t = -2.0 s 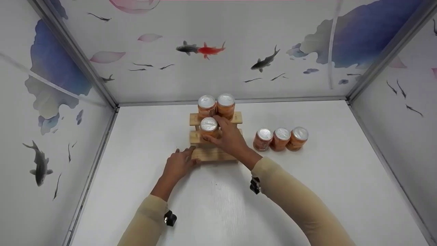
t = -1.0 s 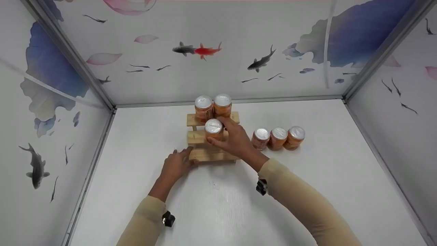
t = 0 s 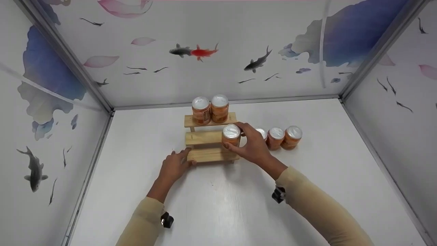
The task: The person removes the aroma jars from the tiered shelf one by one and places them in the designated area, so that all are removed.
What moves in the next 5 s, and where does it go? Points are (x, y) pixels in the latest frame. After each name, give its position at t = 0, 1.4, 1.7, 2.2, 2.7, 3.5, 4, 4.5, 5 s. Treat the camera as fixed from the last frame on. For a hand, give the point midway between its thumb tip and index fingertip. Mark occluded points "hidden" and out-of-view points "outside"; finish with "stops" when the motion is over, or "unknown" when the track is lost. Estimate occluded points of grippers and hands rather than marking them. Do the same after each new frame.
orange jar with silver lid: (231, 136) (252, 147) (256, 151) (260, 153) (260, 153) (261, 152) (261, 153) (260, 153) (255, 155)
right hand: (232, 135) (254, 147) (257, 151) (260, 152) (261, 153) (262, 152) (262, 152) (263, 150) (263, 138)

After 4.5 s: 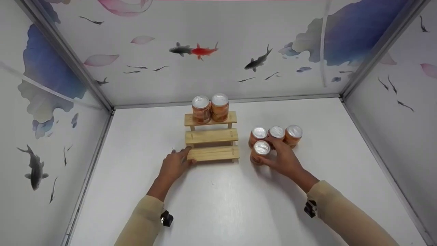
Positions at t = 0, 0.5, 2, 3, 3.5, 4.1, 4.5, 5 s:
orange jar with silver lid: (220, 106) (220, 106) (220, 106) (220, 106) (220, 106) (220, 106) (226, 107) (236, 110)
right hand: (263, 149) (263, 137) (233, 114) (225, 106) (224, 105) (223, 106) (228, 107) (239, 110)

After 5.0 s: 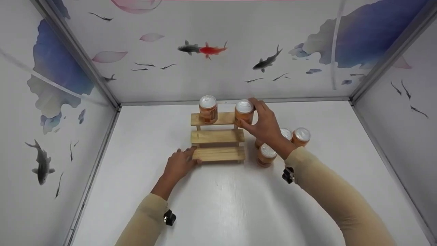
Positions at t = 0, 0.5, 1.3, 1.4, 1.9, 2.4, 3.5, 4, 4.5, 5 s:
orange jar with silver lid: (244, 111) (254, 116) (270, 124) (272, 125) (281, 132) (288, 137) (292, 145) (290, 151) (288, 154) (288, 154)
right hand: (247, 111) (257, 116) (273, 123) (275, 124) (283, 131) (290, 137) (294, 145) (292, 150) (289, 153) (289, 155)

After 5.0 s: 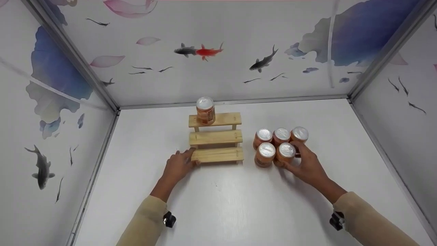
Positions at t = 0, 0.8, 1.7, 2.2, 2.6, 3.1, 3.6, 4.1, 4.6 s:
right hand: (287, 154) (287, 153) (286, 152) (287, 149) (286, 141) (273, 132) (258, 128) (243, 124) (231, 120)

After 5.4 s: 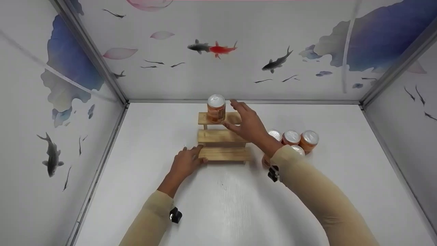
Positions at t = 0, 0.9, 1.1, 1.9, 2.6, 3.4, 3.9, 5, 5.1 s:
orange jar with silver lid: (216, 107) (216, 107) (216, 107) (216, 106) (217, 107) (225, 108) (232, 111) (257, 120) (260, 121)
right hand: (230, 112) (223, 107) (222, 106) (221, 106) (220, 108) (229, 109) (235, 112) (260, 120) (263, 121)

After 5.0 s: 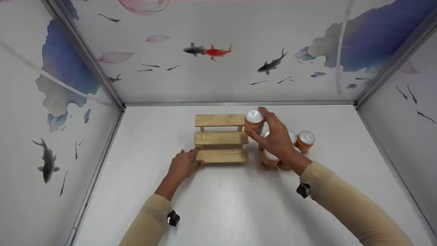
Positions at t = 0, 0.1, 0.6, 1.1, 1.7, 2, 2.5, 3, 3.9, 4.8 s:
orange jar with silver lid: (254, 122) (257, 122) (267, 127) (277, 132) (290, 137) (294, 139) (301, 141) (308, 143) (318, 147) (312, 155)
right hand: (256, 121) (259, 122) (271, 127) (280, 133) (291, 139) (297, 140) (303, 142) (310, 144) (319, 148) (314, 155)

